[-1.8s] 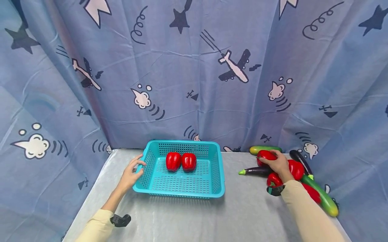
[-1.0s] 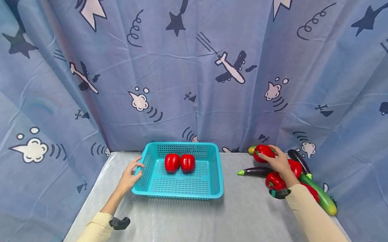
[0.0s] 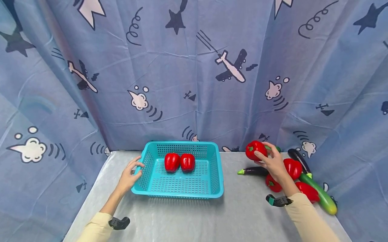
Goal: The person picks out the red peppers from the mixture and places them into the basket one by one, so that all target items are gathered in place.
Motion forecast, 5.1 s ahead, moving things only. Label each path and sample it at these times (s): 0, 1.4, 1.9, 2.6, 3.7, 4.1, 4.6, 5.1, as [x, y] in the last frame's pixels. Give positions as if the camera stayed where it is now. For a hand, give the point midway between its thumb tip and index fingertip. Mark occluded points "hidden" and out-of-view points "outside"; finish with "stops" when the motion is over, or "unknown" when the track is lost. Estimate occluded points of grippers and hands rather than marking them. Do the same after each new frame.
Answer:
red bell pepper: [256, 151] [235, 155] [229, 159] [217, 159] [203, 159] stops
right hand: [265, 146] [242, 153] [237, 153] [225, 153] [211, 152] [207, 153] stops

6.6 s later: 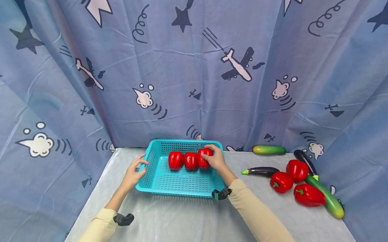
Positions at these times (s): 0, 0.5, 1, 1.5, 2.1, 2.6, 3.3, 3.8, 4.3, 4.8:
right hand: [210, 151] [210, 151] [211, 149] [221, 150] [238, 155] [256, 162] [279, 165] [290, 167] [288, 173] [285, 176]

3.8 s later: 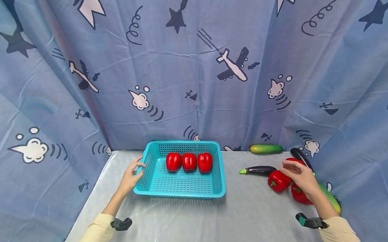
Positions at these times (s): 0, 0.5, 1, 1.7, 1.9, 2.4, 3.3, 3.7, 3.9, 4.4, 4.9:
red bell pepper: [279, 181] [279, 181] [279, 181] [279, 180] [279, 179] [277, 180] [260, 184] [257, 185] [256, 184] [255, 181] [253, 177]
right hand: [287, 165] [286, 171] [282, 174] [282, 175] [282, 174] [281, 174] [267, 175] [263, 176] [262, 176] [261, 176] [260, 170]

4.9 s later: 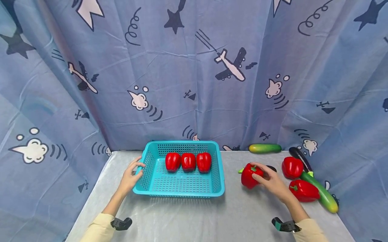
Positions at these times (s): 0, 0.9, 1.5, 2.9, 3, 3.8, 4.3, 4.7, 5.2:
red bell pepper: [252, 175] [243, 169] [233, 164] [206, 160] [204, 161] [178, 170] [174, 173] [172, 174] [171, 176]
right hand: [258, 169] [249, 163] [239, 158] [214, 154] [211, 155] [187, 162] [182, 164] [180, 165] [179, 168]

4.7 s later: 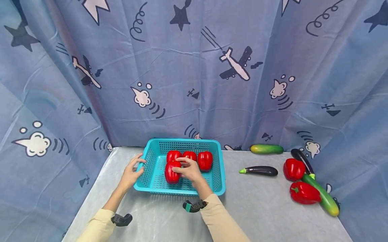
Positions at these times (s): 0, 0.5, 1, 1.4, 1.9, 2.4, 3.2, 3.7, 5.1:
red bell pepper: [173, 172] [172, 174] [171, 177] stops
right hand: [182, 163] [180, 166] [179, 169] [179, 171] [179, 171] [180, 169] [193, 161] [206, 158] [270, 168]

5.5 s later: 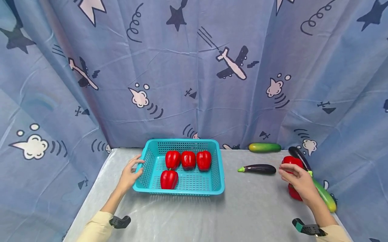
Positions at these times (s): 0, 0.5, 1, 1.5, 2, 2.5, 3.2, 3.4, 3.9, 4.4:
red bell pepper: [299, 191] [299, 191] [299, 191] [302, 189] [300, 189] [290, 182] [278, 177] [275, 176] [263, 168] [252, 165]
right hand: [285, 169] [305, 173] [309, 179] [304, 183] [303, 183] [297, 175] [285, 171] [282, 169] [270, 167] [261, 162]

